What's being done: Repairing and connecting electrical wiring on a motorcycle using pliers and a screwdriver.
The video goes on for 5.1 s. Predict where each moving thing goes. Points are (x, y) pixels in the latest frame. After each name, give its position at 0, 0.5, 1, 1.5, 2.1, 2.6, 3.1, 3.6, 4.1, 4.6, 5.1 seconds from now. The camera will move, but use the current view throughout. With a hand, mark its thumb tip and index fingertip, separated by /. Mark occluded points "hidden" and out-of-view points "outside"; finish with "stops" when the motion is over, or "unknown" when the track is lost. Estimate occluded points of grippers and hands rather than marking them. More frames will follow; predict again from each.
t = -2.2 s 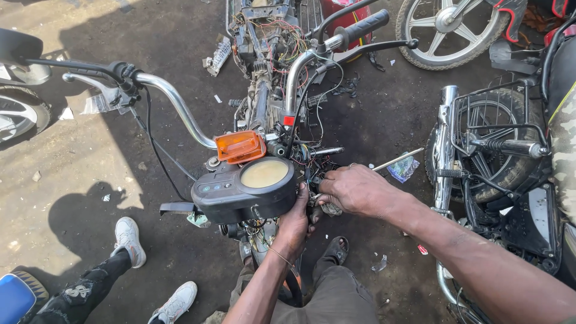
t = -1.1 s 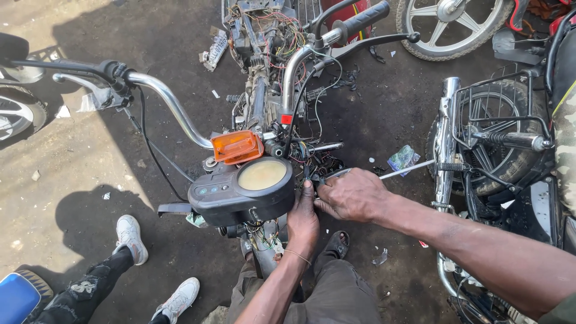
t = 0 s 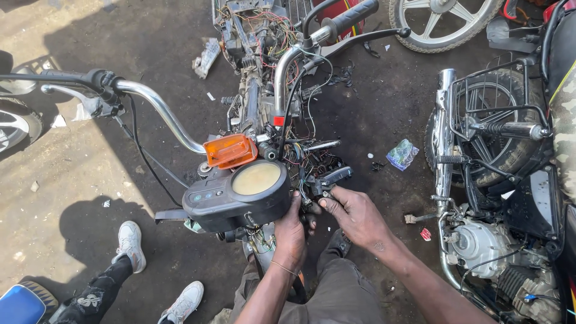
long metal screwdriver: (365, 195) (355, 191) hidden hidden hidden (351, 221) (346, 221) (345, 217) (343, 232) (340, 218) (328, 201)
wiring bundle with plastic connectors: (310, 203) (303, 199) (305, 199) (306, 197) (311, 198) (314, 192) (318, 185) stops
left hand: (299, 192)/(308, 198) (294, 190)/(304, 204) (295, 192)/(306, 207) (295, 194)/(309, 203) (306, 198)/(314, 200) (307, 191)/(317, 196) (313, 179)/(319, 189) (314, 178)/(315, 189) (313, 181)/(313, 190) (314, 182)/(318, 185) (312, 182)/(318, 184)
right hand: (324, 198)/(331, 210) (309, 201)/(305, 194) (309, 195)/(304, 192) (310, 191)/(308, 192) (315, 186)/(313, 188) (323, 179)/(321, 182) (323, 179)/(329, 189) (318, 187)/(320, 188) (340, 169)/(336, 192) (342, 223)/(332, 219) (333, 205)/(328, 206)

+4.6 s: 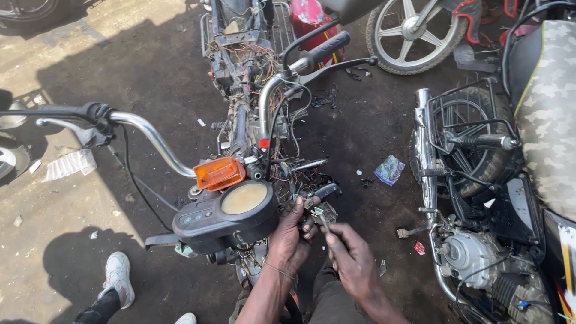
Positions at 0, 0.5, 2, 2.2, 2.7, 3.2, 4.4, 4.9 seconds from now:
long metal screwdriver: (328, 231) (315, 215) (319, 210) (314, 215) stops
right hand: (330, 237)/(320, 233) (319, 219)/(316, 220) (321, 218)/(317, 220) (318, 223)/(313, 215) (319, 221)/(315, 203) (318, 219)/(313, 203) (313, 219)/(304, 211) (312, 219)/(305, 215)

